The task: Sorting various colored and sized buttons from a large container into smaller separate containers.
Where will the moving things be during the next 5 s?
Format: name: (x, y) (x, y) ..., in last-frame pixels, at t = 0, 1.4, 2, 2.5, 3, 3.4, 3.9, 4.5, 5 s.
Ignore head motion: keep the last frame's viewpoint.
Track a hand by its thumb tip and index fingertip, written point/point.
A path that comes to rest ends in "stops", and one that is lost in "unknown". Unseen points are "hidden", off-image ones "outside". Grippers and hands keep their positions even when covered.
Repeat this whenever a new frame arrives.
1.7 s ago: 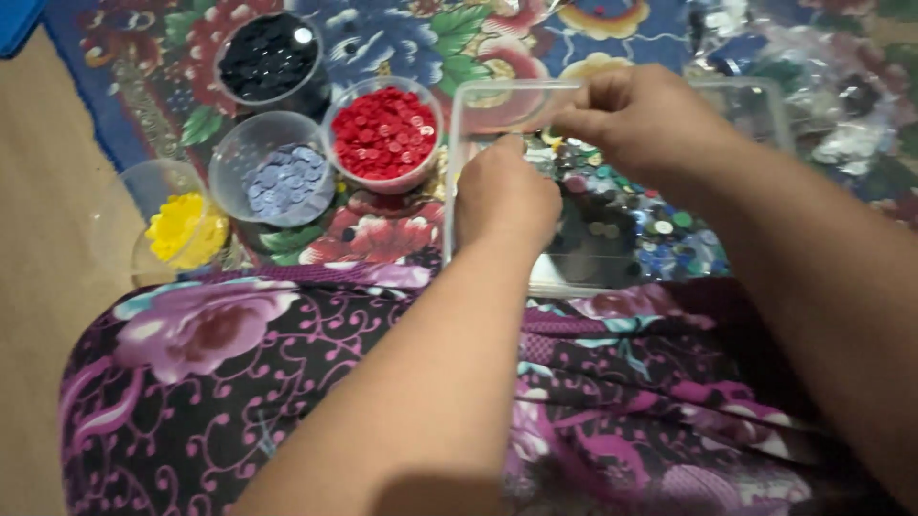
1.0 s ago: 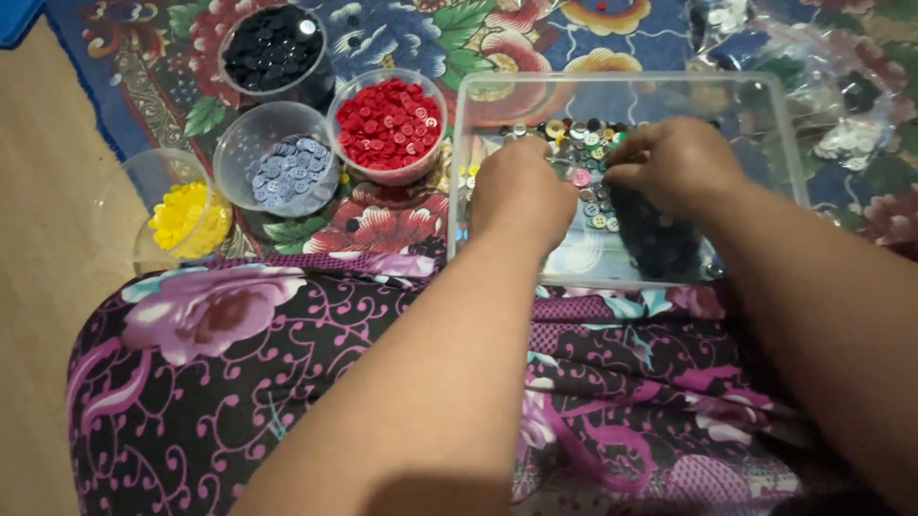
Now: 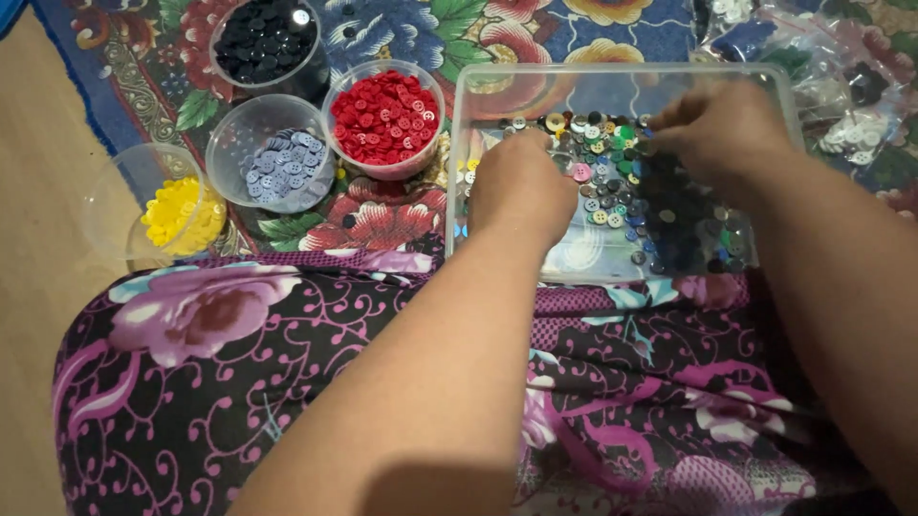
left hand: (557, 184)/(547, 151) (566, 186)/(554, 166) (568, 182)/(550, 167) (551, 187)/(549, 174) (545, 192)/(548, 177) (545, 194)/(542, 180) (530, 183)/(531, 175) (536, 190)/(539, 174) (529, 186)/(533, 182)
right hand: (658, 143)/(657, 134) (638, 176)/(646, 165) (599, 145)/(601, 140) (634, 158)/(610, 142) (600, 159)/(591, 149) (597, 161)/(594, 145) (600, 154)/(609, 152) (601, 160)/(602, 150) (601, 165)/(613, 173)

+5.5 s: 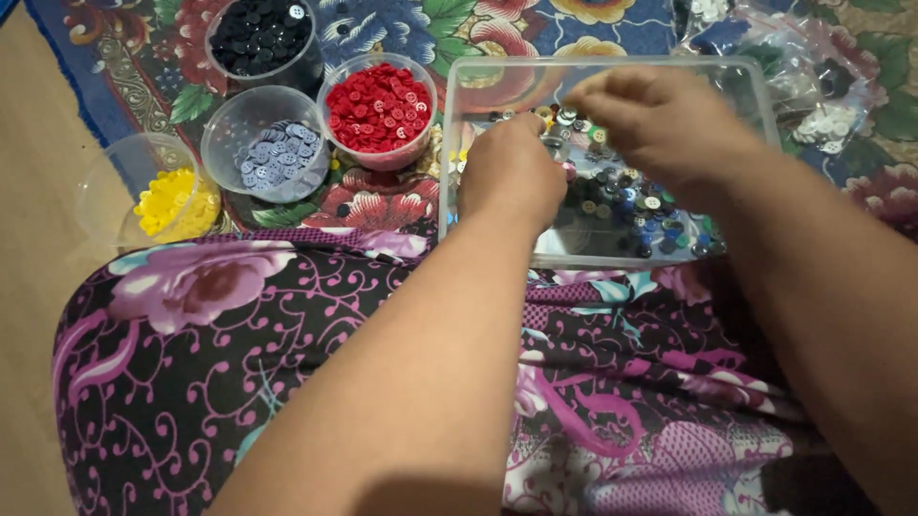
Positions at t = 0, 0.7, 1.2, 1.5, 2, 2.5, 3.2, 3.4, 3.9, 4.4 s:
small clear plastic bag of green buttons: (554, 146) hidden hidden hidden hidden (549, 144) (553, 146) (555, 151) (571, 156) (577, 157)
left hand: (552, 173)/(540, 133) (521, 168)/(522, 153) (515, 165)/(520, 163) (512, 164)/(517, 163) (516, 163)/(522, 161) (542, 170)/(541, 146) (535, 178)/(543, 164) (540, 180)/(543, 154) (556, 181)/(563, 154) (558, 189)/(574, 155)
right hand: (585, 102)/(581, 109) (634, 195)/(636, 174) (611, 182)/(608, 168) (570, 210)/(571, 198) (557, 196)/(562, 191) (596, 105)/(597, 108) (652, 192)/(654, 182) (633, 217)/(632, 197) (615, 141)/(618, 144) (675, 148)/(684, 149)

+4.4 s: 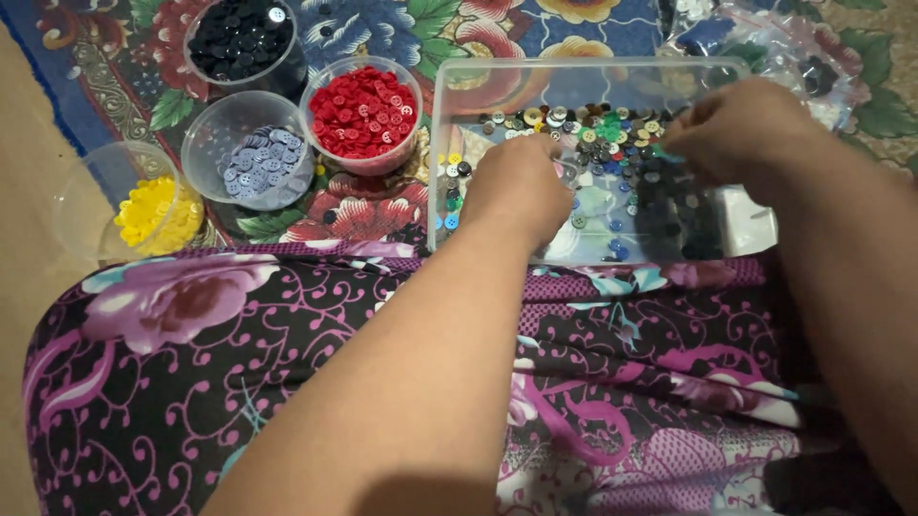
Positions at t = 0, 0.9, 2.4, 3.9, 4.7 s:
small clear plastic bag of green buttons: (564, 162) (565, 165) (561, 163) (496, 132) (498, 130)
left hand: (544, 195)/(561, 160) (547, 195)/(557, 169) (540, 186)/(546, 160) (481, 155)/(482, 154) (476, 153)/(484, 139)
right hand: (661, 152)/(671, 153) (633, 194)/(640, 191) (610, 196)/(613, 191) (514, 252)/(506, 247) (603, 230)/(594, 239)

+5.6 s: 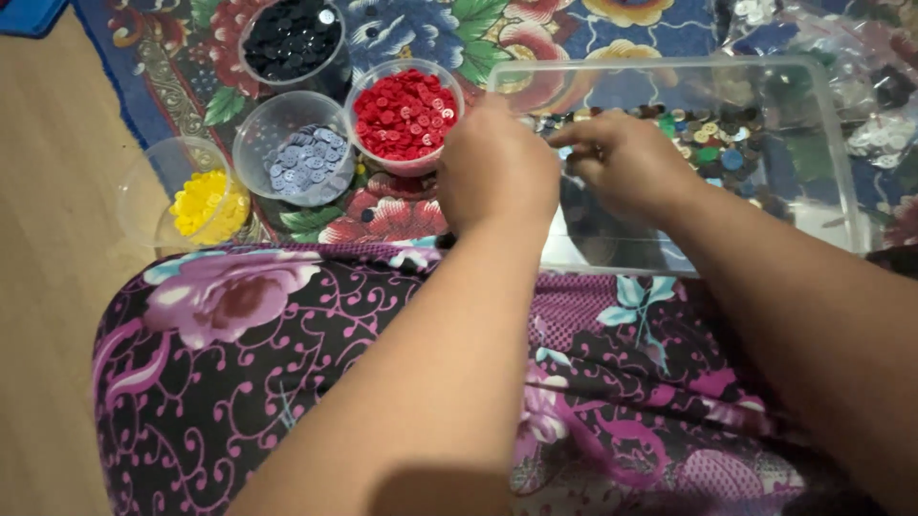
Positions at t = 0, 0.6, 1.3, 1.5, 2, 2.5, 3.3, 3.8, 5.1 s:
left hand: (520, 141)/(518, 135) (501, 169)/(495, 163) (512, 177)/(504, 167) (515, 174)/(506, 164) (508, 171)/(515, 169) (514, 162)/(515, 164) (524, 164)/(527, 151) (525, 171)/(516, 174) (538, 169)/(547, 168)
right hand: (577, 162)/(557, 151) (567, 179)/(551, 163) (587, 176)/(585, 152) (579, 180)/(579, 162) (567, 194)/(556, 175) (524, 176)/(526, 179) (544, 128)/(547, 132) (555, 153)/(545, 135) (586, 166)/(594, 166)

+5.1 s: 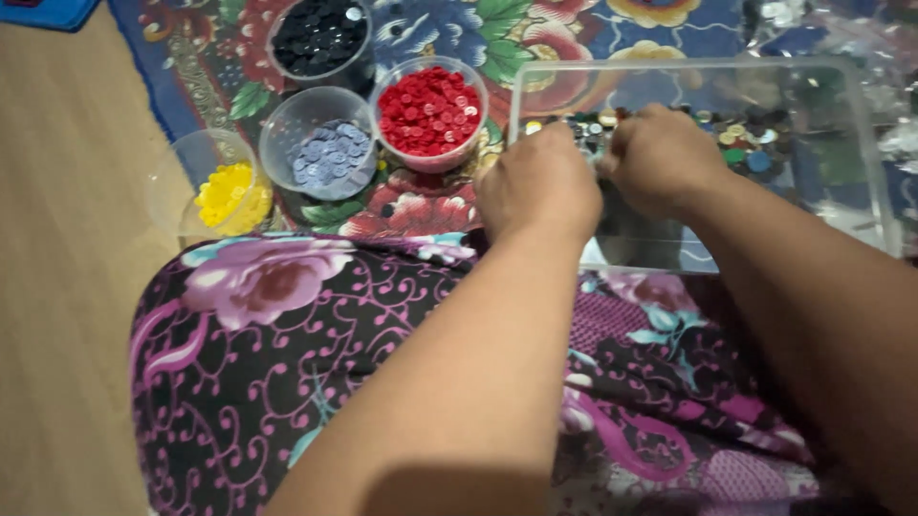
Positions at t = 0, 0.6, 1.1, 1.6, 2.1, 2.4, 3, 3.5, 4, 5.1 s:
small clear plastic bag of green buttons: hidden (592, 135) (590, 137) (589, 158) (587, 143) (593, 146) (589, 146) (591, 151) (595, 143) (579, 155)
left hand: (562, 163)/(568, 162) (590, 156)/(591, 143) (569, 142)/(581, 154) (564, 116)/(574, 125) (606, 150)/(593, 138) (621, 140)/(593, 143) (580, 180)/(585, 177) (573, 171)/(586, 172) (595, 167)/(590, 168) (558, 127)/(562, 124)
right hand: (604, 163)/(612, 164) (601, 158)/(593, 178) (673, 183)/(727, 146) (708, 169)/(708, 136) (691, 146)/(695, 137) (682, 154)/(686, 147) (595, 166)/(599, 173) (587, 164)/(572, 182) (594, 166)/(599, 180) (613, 200)/(590, 190)

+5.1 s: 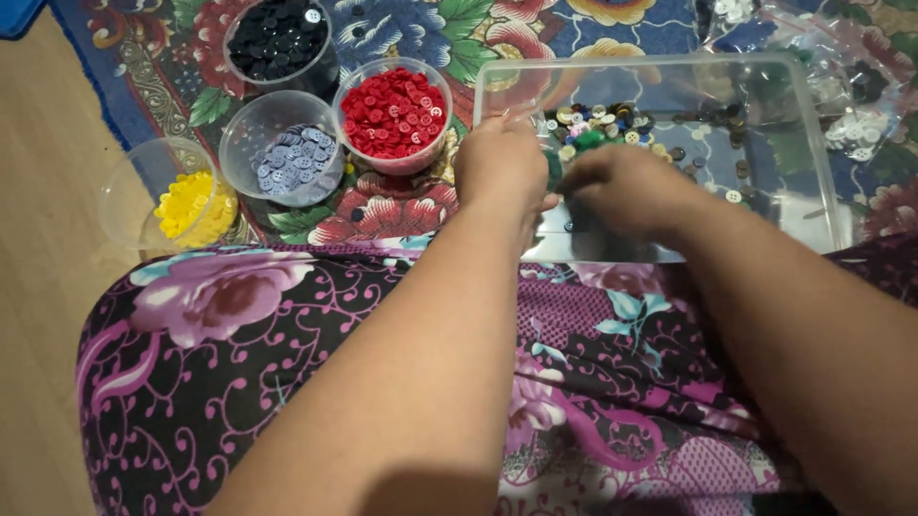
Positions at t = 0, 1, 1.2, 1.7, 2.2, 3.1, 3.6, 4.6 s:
small clear plastic bag of green buttons: (546, 155) (550, 157) (546, 160) (531, 140) (537, 139) (504, 109) (546, 143) (553, 145)
left hand: (523, 128)/(529, 125) (522, 124)/(529, 122) (535, 120)/(535, 123) (537, 167)/(534, 147) (544, 162)/(545, 117) (508, 123)/(503, 107) (534, 160)/(543, 165) (539, 167)/(547, 167)
right hand: (583, 199)/(561, 189) (577, 182)/(557, 149) (619, 208)/(627, 221) (689, 156)/(671, 144) (648, 231)/(634, 235) (564, 210)/(552, 194) (598, 103)/(595, 116) (666, 146)/(664, 133)

